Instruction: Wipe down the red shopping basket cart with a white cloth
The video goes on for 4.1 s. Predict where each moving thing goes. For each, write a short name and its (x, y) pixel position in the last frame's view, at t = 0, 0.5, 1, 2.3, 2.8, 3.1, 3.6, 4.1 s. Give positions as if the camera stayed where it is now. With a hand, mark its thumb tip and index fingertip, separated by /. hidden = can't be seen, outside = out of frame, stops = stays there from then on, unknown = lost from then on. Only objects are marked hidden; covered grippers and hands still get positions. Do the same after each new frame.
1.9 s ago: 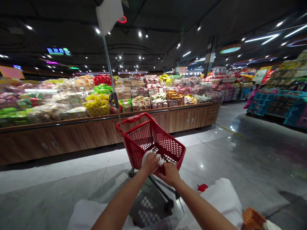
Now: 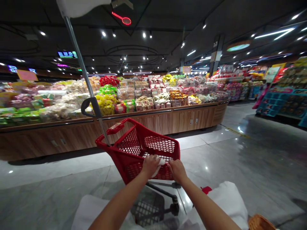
red shopping cart with white flag: (145, 152) (146, 154) (145, 150) (148, 150) (162, 145) (167, 141) stops
white cloth: (159, 164) (122, 154) (148, 161) (116, 149) (140, 142) (148, 135) (156, 142) (157, 147)
left hand: (158, 164)/(157, 160) (123, 153)/(127, 151) (147, 158)/(149, 156) (118, 144)/(116, 147) (138, 144)/(145, 140) (144, 135)/(148, 129) (161, 136)/(162, 135) (165, 138)/(165, 137)
right hand: (168, 163)/(169, 166) (170, 161)/(172, 164) (152, 166)/(150, 157) (163, 158)/(160, 149) (155, 141)/(157, 134) (155, 146)/(156, 140) (164, 143)/(166, 145) (167, 142)/(170, 145)

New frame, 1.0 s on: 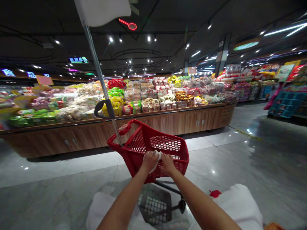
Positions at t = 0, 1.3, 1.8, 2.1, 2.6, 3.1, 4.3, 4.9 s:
red shopping cart with white flag: (153, 149) (157, 150) (171, 144) (176, 140) (178, 139) (176, 140) (168, 144) (164, 141)
white cloth: (156, 160) (127, 147) (150, 141) (157, 134) (165, 142) (166, 146) (156, 144) (154, 143)
left hand: (156, 157)/(157, 155) (128, 143)/(126, 145) (148, 143)/(154, 139) (152, 135)/(156, 129) (170, 136)/(170, 135) (174, 137)/(173, 137) (156, 144)/(156, 140) (152, 137)/(153, 134)
right hand: (161, 165)/(158, 156) (171, 157)/(167, 149) (164, 141)/(165, 134) (164, 145)/(165, 140) (172, 142)/(174, 144) (176, 142)/(178, 145) (177, 135)/(175, 133) (162, 142)/(162, 138)

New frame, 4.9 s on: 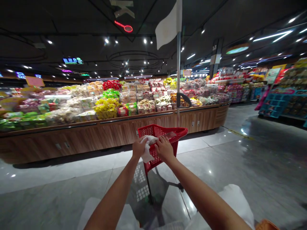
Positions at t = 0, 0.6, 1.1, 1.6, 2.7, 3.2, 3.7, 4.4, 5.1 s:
red shopping cart with white flag: (158, 144) (157, 150) (154, 154) (155, 154) (167, 153) (166, 150) (163, 154) (158, 151) (156, 152)
white cloth: (148, 146) (153, 157) (146, 158) (166, 161) (150, 169) (157, 172) (162, 178) (162, 174) (163, 173)
left hand: (147, 140)/(147, 138) (152, 147)/(154, 146) (148, 154)/(153, 148) (163, 158)/(166, 152) (151, 172)/(157, 166) (158, 173)/(158, 167) (165, 175)/(163, 170) (165, 172)/(164, 168) (169, 172)/(170, 166)
right hand: (156, 145)/(157, 141) (170, 150)/(169, 156) (178, 146)/(179, 149) (174, 155)/(173, 150) (177, 159)/(174, 160) (171, 166)/(168, 165) (154, 135)/(156, 138) (172, 177)/(168, 166) (171, 173)/(166, 164)

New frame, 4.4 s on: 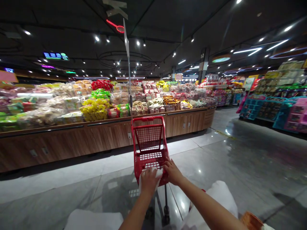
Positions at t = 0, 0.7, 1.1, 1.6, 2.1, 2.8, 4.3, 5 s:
white cloth: (155, 176) (156, 175) (148, 178) (146, 185) (155, 181) (159, 171) (158, 164) (155, 166)
left hand: (158, 174)/(157, 170) (162, 174)/(163, 168) (151, 178)/(151, 172) (150, 178)/(152, 173) (155, 179)/(159, 174) (159, 168)/(162, 165) (156, 167)/(160, 163) (161, 167)/(165, 163)
right hand: (165, 178)/(161, 168) (165, 175)/(160, 165) (162, 174)/(159, 166) (164, 176)/(160, 167) (160, 180)/(157, 173) (164, 175)/(163, 174) (164, 168)/(164, 167) (165, 168)/(164, 166)

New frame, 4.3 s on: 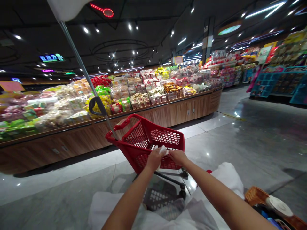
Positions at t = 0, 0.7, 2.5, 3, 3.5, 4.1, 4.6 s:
red shopping cart with white flag: (151, 144) (150, 145) (158, 133) (160, 137) stops
white cloth: (162, 152) (159, 153) (138, 134) (138, 136) (149, 139) (150, 139) (151, 137)
left hand: (160, 154)/(164, 151) (165, 155)/(168, 150) (142, 134)/(144, 134) (139, 130)/(141, 130) (155, 131)/(155, 131) (156, 130)/(156, 129) (156, 133)/(156, 130)
right hand: (168, 155)/(168, 154) (168, 154)/(168, 153) (143, 142)/(145, 138) (155, 146)/(156, 142) (163, 141)/(160, 132) (164, 139)/(161, 132) (162, 138)/(160, 132)

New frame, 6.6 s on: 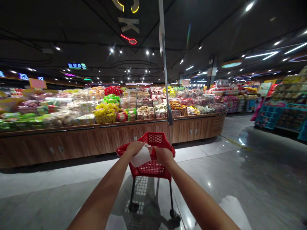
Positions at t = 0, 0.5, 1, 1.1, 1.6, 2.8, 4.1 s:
white cloth: (141, 156) (144, 160) (138, 157) (134, 160) (142, 166) (165, 167) (152, 166)
left hand: (144, 143)/(143, 147) (152, 148)/(150, 147) (139, 144)/(139, 148) (136, 145)/(135, 149) (147, 151)/(146, 155) (166, 155)/(166, 156) (153, 155)/(155, 155)
right hand: (154, 158)/(154, 149) (155, 156)/(155, 150) (159, 158)/(156, 149) (161, 157)/(157, 148) (168, 155)/(163, 142) (174, 155)/(173, 161) (175, 153)/(174, 157)

